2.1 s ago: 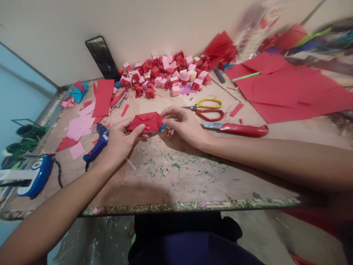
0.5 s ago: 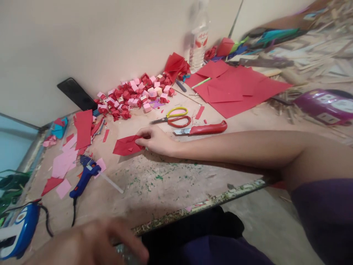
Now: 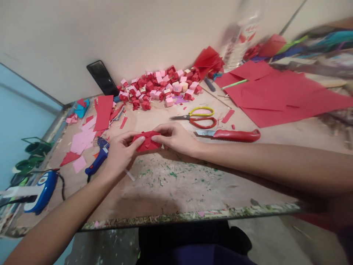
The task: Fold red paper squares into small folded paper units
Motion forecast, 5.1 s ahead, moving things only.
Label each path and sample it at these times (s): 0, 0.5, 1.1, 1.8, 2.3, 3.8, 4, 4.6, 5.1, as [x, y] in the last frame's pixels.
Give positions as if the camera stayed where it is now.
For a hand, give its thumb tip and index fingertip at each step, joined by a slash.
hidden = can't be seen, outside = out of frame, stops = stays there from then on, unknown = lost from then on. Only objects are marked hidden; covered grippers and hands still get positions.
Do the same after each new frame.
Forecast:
left hand: [148, 138]/[145, 137] [145, 139]/[145, 136] [146, 140]/[146, 136] [142, 138]/[142, 140] [142, 139]/[141, 141] [146, 145]/[145, 146] [143, 141]/[144, 141] [148, 144]/[146, 143] [144, 142]/[142, 139]
right hand: [151, 139]/[151, 141] [150, 138]/[147, 138] [148, 140]/[149, 143] [149, 139]/[151, 144] [148, 139]/[155, 147] [154, 146]/[150, 144] [152, 147]/[150, 145] [148, 145]/[150, 143] [150, 142]/[144, 140]

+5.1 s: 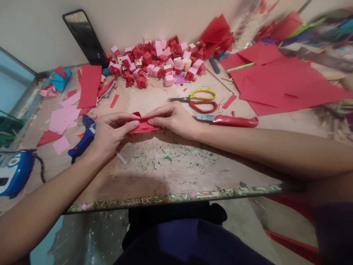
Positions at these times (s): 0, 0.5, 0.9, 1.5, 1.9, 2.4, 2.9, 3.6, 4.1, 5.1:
folded red paper piece: [143, 124] [143, 124] [142, 124] [141, 122] [142, 122] [141, 115] [136, 115] [145, 118] [146, 120] [147, 130]
left hand: [140, 122]/[138, 118] [140, 117]/[139, 121] [144, 124]/[141, 119] [136, 116]/[134, 120] [134, 115]/[130, 118] [144, 121]/[138, 114] [144, 120]/[136, 118] [144, 119]/[144, 117] [145, 120]/[140, 121] [147, 124]/[142, 121]
right hand: [147, 122]/[140, 120] [148, 121]/[140, 119] [142, 122]/[144, 127] [146, 120]/[148, 125] [146, 119]/[149, 125] [146, 115]/[146, 119] [144, 124]/[141, 114] [151, 118]/[142, 115] [148, 118]/[146, 119] [143, 124]/[142, 124]

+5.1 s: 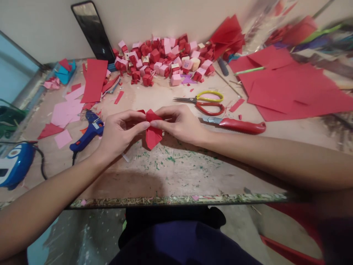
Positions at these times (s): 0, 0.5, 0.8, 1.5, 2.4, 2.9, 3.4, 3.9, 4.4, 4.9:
left hand: [153, 123]/[147, 120] [153, 123]/[148, 121] [153, 123]/[147, 123] [153, 124]/[147, 125] [148, 118]/[143, 121] [149, 118]/[144, 120] [153, 122]/[148, 122] [153, 127]/[152, 127] [148, 122]/[146, 122] [146, 125]/[148, 127]
right hand: [149, 123]/[147, 123] [150, 118]/[150, 122] [149, 121]/[149, 123] [149, 123]/[148, 125] [151, 118]/[153, 119] [151, 120]/[150, 122] [151, 121]/[153, 121] [151, 124]/[148, 116] [150, 121]/[150, 121] [149, 121]/[149, 122]

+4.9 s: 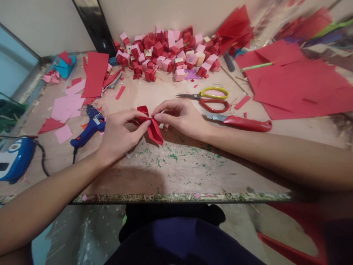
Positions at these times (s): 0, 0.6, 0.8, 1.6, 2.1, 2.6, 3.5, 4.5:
left hand: [149, 122]/[150, 123] [146, 121]/[142, 128] [147, 121]/[143, 129] [149, 121]/[146, 128] [148, 121]/[145, 129] [149, 119]/[147, 126] [149, 120]/[148, 124] [152, 120]/[148, 123]
right hand: [151, 117]/[152, 119] [152, 120]/[149, 124] [150, 118]/[151, 125] [152, 120]/[154, 129] [149, 124]/[153, 130] [149, 121]/[154, 128] [151, 118]/[154, 119] [149, 121]/[152, 122]

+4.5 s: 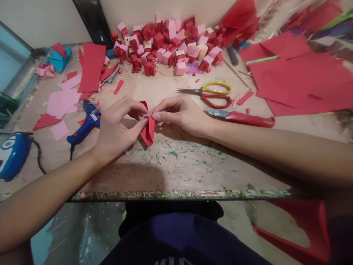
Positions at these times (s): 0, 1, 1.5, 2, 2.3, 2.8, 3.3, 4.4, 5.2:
folded red paper piece: [148, 125] [150, 109] [151, 105] [150, 103] [150, 105] [148, 107] [148, 110] [154, 114] [154, 115]
left hand: [152, 116]/[148, 119] [152, 112]/[142, 114] [153, 113]/[145, 114] [152, 113]/[146, 110] [153, 115]/[149, 113] [151, 111]/[147, 113] [152, 112]/[148, 111] [154, 116]/[152, 117] [155, 116]/[150, 117]
right hand: [149, 117]/[151, 118] [149, 123]/[152, 109] [151, 115]/[150, 113] [151, 112]/[157, 106] [152, 113]/[155, 108] [153, 114]/[152, 112] [151, 116]/[150, 109] [152, 115]/[154, 115] [152, 117]/[152, 117]

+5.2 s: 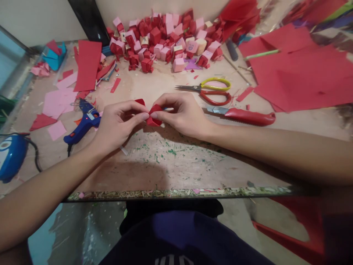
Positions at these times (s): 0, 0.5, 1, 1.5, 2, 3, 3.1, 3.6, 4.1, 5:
folded red paper piece: [151, 113] [151, 110] [146, 106] [146, 107] [148, 111] [145, 111] [144, 111] [145, 111] [145, 113] [145, 115]
left hand: [153, 114]/[148, 115] [151, 110]/[145, 111] [146, 104]/[142, 108] [147, 108]/[143, 109] [151, 114]/[147, 113] [147, 113]/[148, 110] [147, 114]/[149, 110] [145, 112]/[148, 112] [148, 117]/[151, 115] [147, 121]/[151, 119]
right hand: [149, 115]/[150, 115] [149, 110]/[152, 112] [147, 107]/[153, 107] [150, 113]/[150, 114] [152, 113]/[151, 111] [149, 112]/[147, 109] [149, 112]/[147, 110] [147, 111]/[146, 110] [145, 116]/[148, 115] [144, 121]/[149, 117]

